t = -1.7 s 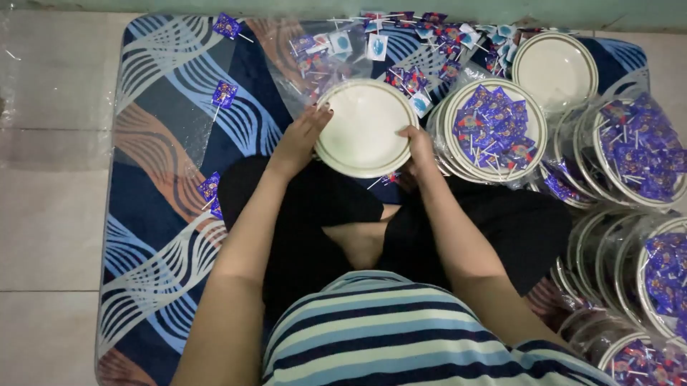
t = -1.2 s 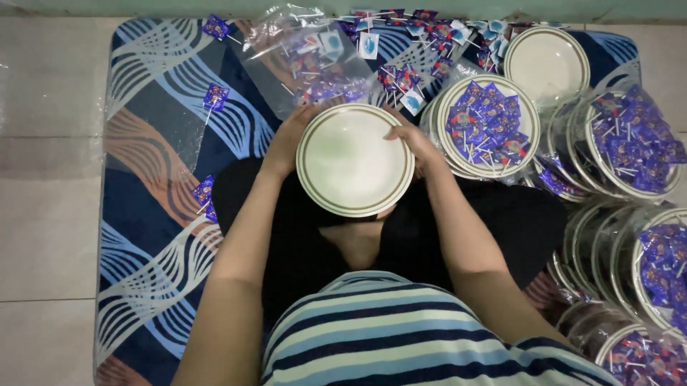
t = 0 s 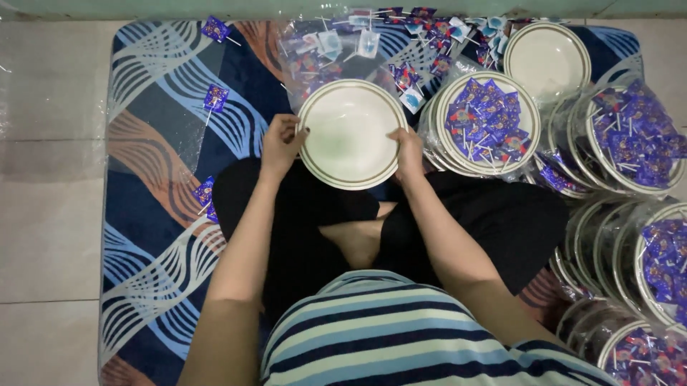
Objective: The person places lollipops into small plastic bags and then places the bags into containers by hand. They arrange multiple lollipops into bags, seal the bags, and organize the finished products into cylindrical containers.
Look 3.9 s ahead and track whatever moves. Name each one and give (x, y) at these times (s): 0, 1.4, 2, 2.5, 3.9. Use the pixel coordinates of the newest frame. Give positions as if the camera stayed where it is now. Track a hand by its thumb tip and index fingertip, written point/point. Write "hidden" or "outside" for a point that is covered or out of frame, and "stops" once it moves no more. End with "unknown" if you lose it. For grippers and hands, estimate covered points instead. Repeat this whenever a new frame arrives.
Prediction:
cream plate with striped rim: (351, 134) (350, 73) (350, 73) (350, 73) (355, 79)
clear plastic bag: (338, 64) (349, 97) (352, 101) stops
left hand: (307, 129)/(298, 121) (335, 163)/(310, 122) (314, 155)/(317, 140) (324, 139)/(323, 144) (303, 130)/(305, 133)
right hand: (389, 133)/(395, 120) (350, 138)/(360, 128) (394, 142)/(390, 124) (393, 114)/(394, 119) (403, 114)/(400, 108)

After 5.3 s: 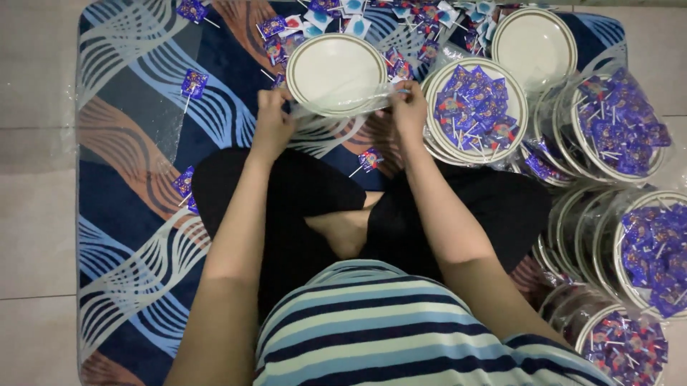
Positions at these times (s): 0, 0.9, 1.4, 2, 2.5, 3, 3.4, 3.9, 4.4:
cream plate with striped rim: (337, 75) (331, 84) (337, 85) (342, 133) (321, 100) (317, 80) stops
clear plastic bag: (337, 88) (335, 98) (338, 97) (343, 143) (323, 110) (321, 93) stops
purple wrapped lollipop: hidden hidden hidden hidden hidden hidden hidden (255, 54) (257, 105)
left hand: (291, 118)/(291, 99) (293, 94)/(296, 102) (289, 101)/(284, 105) (298, 141)/(293, 149) (279, 111)/(275, 117) (265, 83)/(255, 96) (279, 41)/(280, 23) (274, 51)/(277, 42) (254, 101)/(255, 96)
right hand: (388, 99)/(389, 88) (369, 86)/(374, 95) (384, 90)/(383, 89) (378, 133)/(387, 132) (360, 104)/(370, 99) (367, 70)/(376, 65) (359, 81)/(366, 45) (382, 67)/(374, 53) (406, 74)/(400, 63)

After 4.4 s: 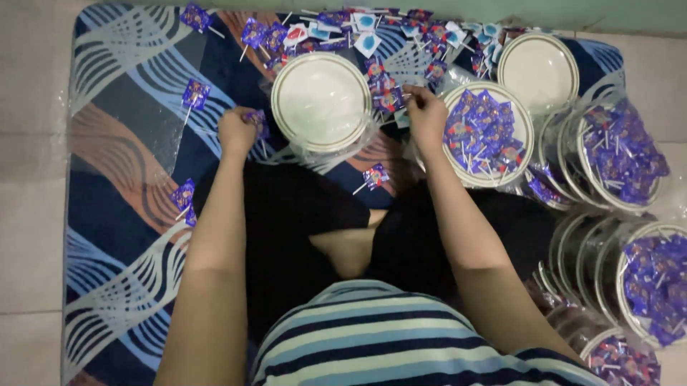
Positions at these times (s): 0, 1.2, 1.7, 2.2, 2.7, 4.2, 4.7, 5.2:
purple and red wrapped lollipop: (395, 99) (322, 88) stops
purple wrapped lollipop: (255, 121) (307, 149) (337, 150) (325, 107) stops
purple and red wrapped lollipop: (375, 176) (375, 176) (372, 173) (370, 171) (367, 168) (335, 132) (331, 129) (326, 127)
left hand: (252, 117)/(253, 112) (295, 147)/(294, 141) (283, 132)/(283, 131) (292, 138)/(294, 130) (292, 143)/(295, 129) (297, 143)/(299, 135) (179, 154)/(164, 130) (211, 237)/(193, 200)
right hand: (409, 102)/(404, 91) (319, 177)/(323, 139) (348, 164)/(344, 157) (349, 162)/(349, 154) (366, 174)/(365, 165) (339, 150)/(332, 141) (281, 147)/(268, 131) (250, 161)/(218, 140)

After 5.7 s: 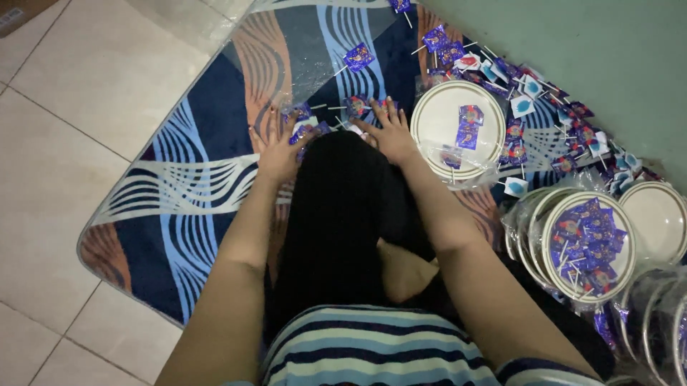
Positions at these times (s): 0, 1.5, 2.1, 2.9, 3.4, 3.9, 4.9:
purple wrapped lollipop: (359, 57) (359, 57) (359, 57) (359, 57) (359, 57) (380, 45) (365, 71)
purple wrapped lollipop: (296, 113) (286, 90) (288, 79) (289, 74) (289, 68) (295, 60) (295, 60)
purple wrapped lollipop: hidden hidden hidden hidden hidden (403, 61) (430, 108)
left hand: (300, 160)/(315, 133) (311, 141)/(333, 128) (331, 133)/(334, 103) (343, 113)/(348, 86) (342, 103)/(342, 67) (363, 109)/(383, 60) (361, 87)/(364, 83)
right hand: (360, 138)/(352, 121) (358, 121)/(358, 104) (357, 139)/(346, 110) (387, 94)/(379, 82) (390, 112)/(390, 60) (381, 106)/(398, 53) (435, 119)/(437, 97)

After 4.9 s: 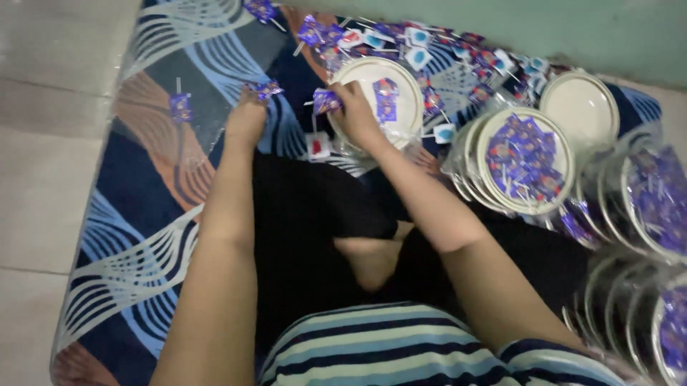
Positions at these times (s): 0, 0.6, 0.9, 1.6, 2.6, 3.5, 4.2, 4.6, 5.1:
purple and red wrapped lollipop: (377, 135) (377, 135) (377, 135) (377, 135) (377, 135) (362, 99) stops
purple wrapped lollipop: (261, 90) (281, 74) stops
purple lollipop with white back: hidden (296, 97) (305, 99) (307, 100) (316, 120) (323, 115) (350, 150) (388, 145) (370, 110)
purple lollipop with white back: (318, 145) (318, 145) (318, 145) (318, 145) (318, 145) (318, 145) (319, 140) (320, 137) (318, 113)
purple wrapped lollipop: (326, 101) (442, 100) (444, 91) (446, 85) stops
left hand: (262, 106)/(264, 102) (293, 106)/(300, 89) (303, 112)/(304, 85) (304, 112)/(287, 82) (309, 124)/(305, 105) (314, 117)/(309, 108) (344, 136)/(346, 128) (319, 144)/(322, 123) (317, 111)/(285, 99)
right hand: (337, 109)/(327, 89) (446, 112)/(452, 98) (436, 112)/(453, 93) (439, 137)/(443, 111) (390, 156)/(391, 153) (347, 132)/(360, 138) (362, 157)/(365, 152) (392, 148)/(394, 143) (362, 143)/(368, 131)

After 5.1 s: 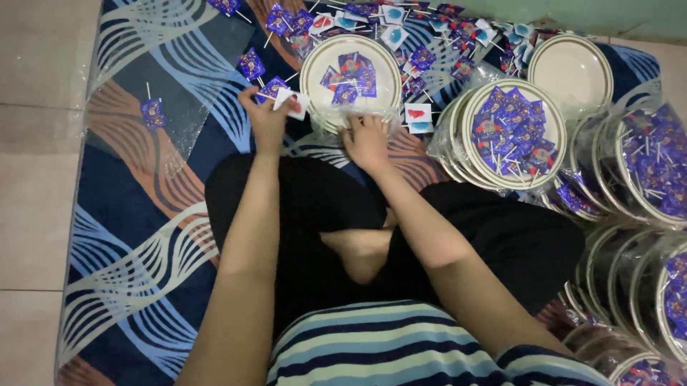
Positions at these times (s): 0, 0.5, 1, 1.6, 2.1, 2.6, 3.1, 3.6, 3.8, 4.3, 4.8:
purple lollipop with white back: (292, 103) (316, 118) (328, 141) (348, 122) (336, 96) (336, 96) (336, 96) hidden hidden hidden hidden
purple wrapped lollipop: (267, 118) (267, 118) (267, 118) (280, 119) (275, 104) (326, 129) (370, 122) (354, 96) stops
purple lollipop with white back: (274, 89) (274, 89) (274, 89) (274, 89) (274, 89) (274, 89) (282, 88) (283, 98) (281, 92) (322, 126) (379, 127)
left hand: (291, 100)/(257, 91) (309, 110)/(313, 105) (323, 135)/(329, 128) (274, 114)/(267, 111) (268, 96)/(256, 89) (321, 132)/(319, 121) (289, 114)/(290, 89) (282, 108)/(281, 99) (280, 96)/(270, 92) (326, 135)/(326, 121) (295, 119)/(282, 92)
right hand: (341, 130)/(347, 117) (350, 125)/(337, 117) (343, 151)/(339, 149) (354, 135)/(357, 142) (333, 131)/(335, 116) (341, 134)/(341, 111) (364, 138)/(374, 117) (347, 124)/(361, 114) (364, 137)/(360, 128) (347, 135)/(346, 134) (389, 140)/(394, 138)

